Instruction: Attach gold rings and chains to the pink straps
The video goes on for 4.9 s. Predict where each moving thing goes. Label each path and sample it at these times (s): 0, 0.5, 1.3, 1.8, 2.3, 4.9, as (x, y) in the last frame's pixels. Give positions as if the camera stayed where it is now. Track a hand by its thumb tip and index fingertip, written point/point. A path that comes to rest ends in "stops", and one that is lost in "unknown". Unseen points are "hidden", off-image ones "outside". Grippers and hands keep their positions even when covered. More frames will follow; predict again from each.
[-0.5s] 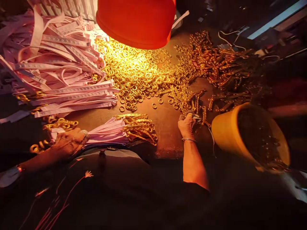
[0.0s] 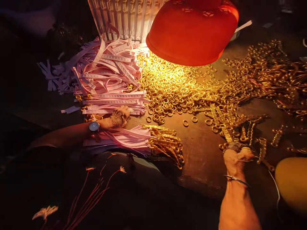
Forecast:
pink strap: (109, 119) (112, 116) (116, 113) (118, 110) (115, 111) (119, 109)
gold chain: hidden (173, 114) hidden hidden (161, 85) (144, 105)

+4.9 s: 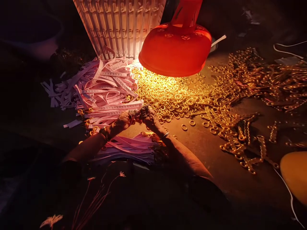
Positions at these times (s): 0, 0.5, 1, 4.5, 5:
pink strap: (120, 119) (124, 119) (126, 139) hidden hidden
gold chain: (143, 114) (146, 113) (146, 136) hidden hidden
left hand: (142, 111)/(142, 114) (145, 114)/(141, 120) (145, 137)/(138, 139) (141, 118)/(140, 119) (140, 116)/(140, 116)
right hand: (139, 108)/(140, 111) (143, 107)/(143, 111) (140, 141)/(144, 138) unknown

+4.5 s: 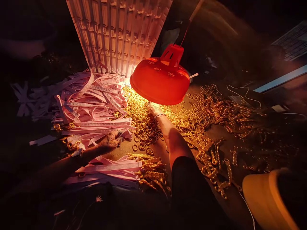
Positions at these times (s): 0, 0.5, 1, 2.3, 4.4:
pink strap: (105, 137) (103, 136) (104, 141) (108, 139) (109, 163)
gold chain: hidden hidden hidden (131, 137) (131, 159)
left hand: (127, 140)/(126, 140) (127, 137)/(126, 135) (129, 136)/(126, 140) (125, 139)/(120, 141) (130, 160)/(123, 160)

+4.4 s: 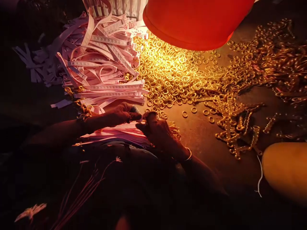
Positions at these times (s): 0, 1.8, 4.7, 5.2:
gold chain: (145, 119) (165, 127) hidden hidden
gold chain: hidden hidden (197, 80) (187, 87)
right hand: (138, 123)/(143, 119) (161, 132)/(165, 134) (186, 75)/(190, 72) (175, 65)/(168, 64)

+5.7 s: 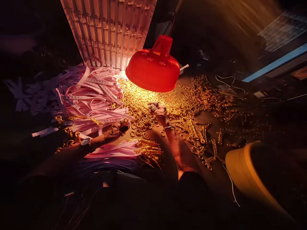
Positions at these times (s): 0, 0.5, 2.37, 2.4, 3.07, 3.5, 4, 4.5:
pink strap: (106, 130) hidden (119, 132) (120, 132) (108, 134) (111, 133) (110, 127) (112, 128)
gold chain: (152, 120) (143, 127) (136, 131) (136, 131) (128, 131) (130, 131) (128, 122) (131, 124)

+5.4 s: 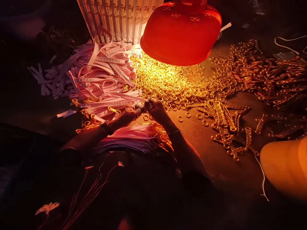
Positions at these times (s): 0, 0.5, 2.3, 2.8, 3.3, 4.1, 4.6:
pink strap: (127, 114) (121, 126) hidden hidden hidden hidden hidden
gold chain: (145, 106) (145, 117) hidden hidden hidden hidden hidden
gold chain: hidden hidden hidden (221, 114) (203, 112) hidden hidden
left hand: (145, 110)/(139, 114) (144, 114)/(138, 118) (115, 122)/(114, 121) (141, 100)/(134, 105) (143, 105)/(144, 104) unknown
right hand: (142, 101)/(147, 109) (138, 126)/(143, 120) (191, 118)/(195, 116) (215, 125)/(218, 123) (199, 116)/(196, 110) unknown

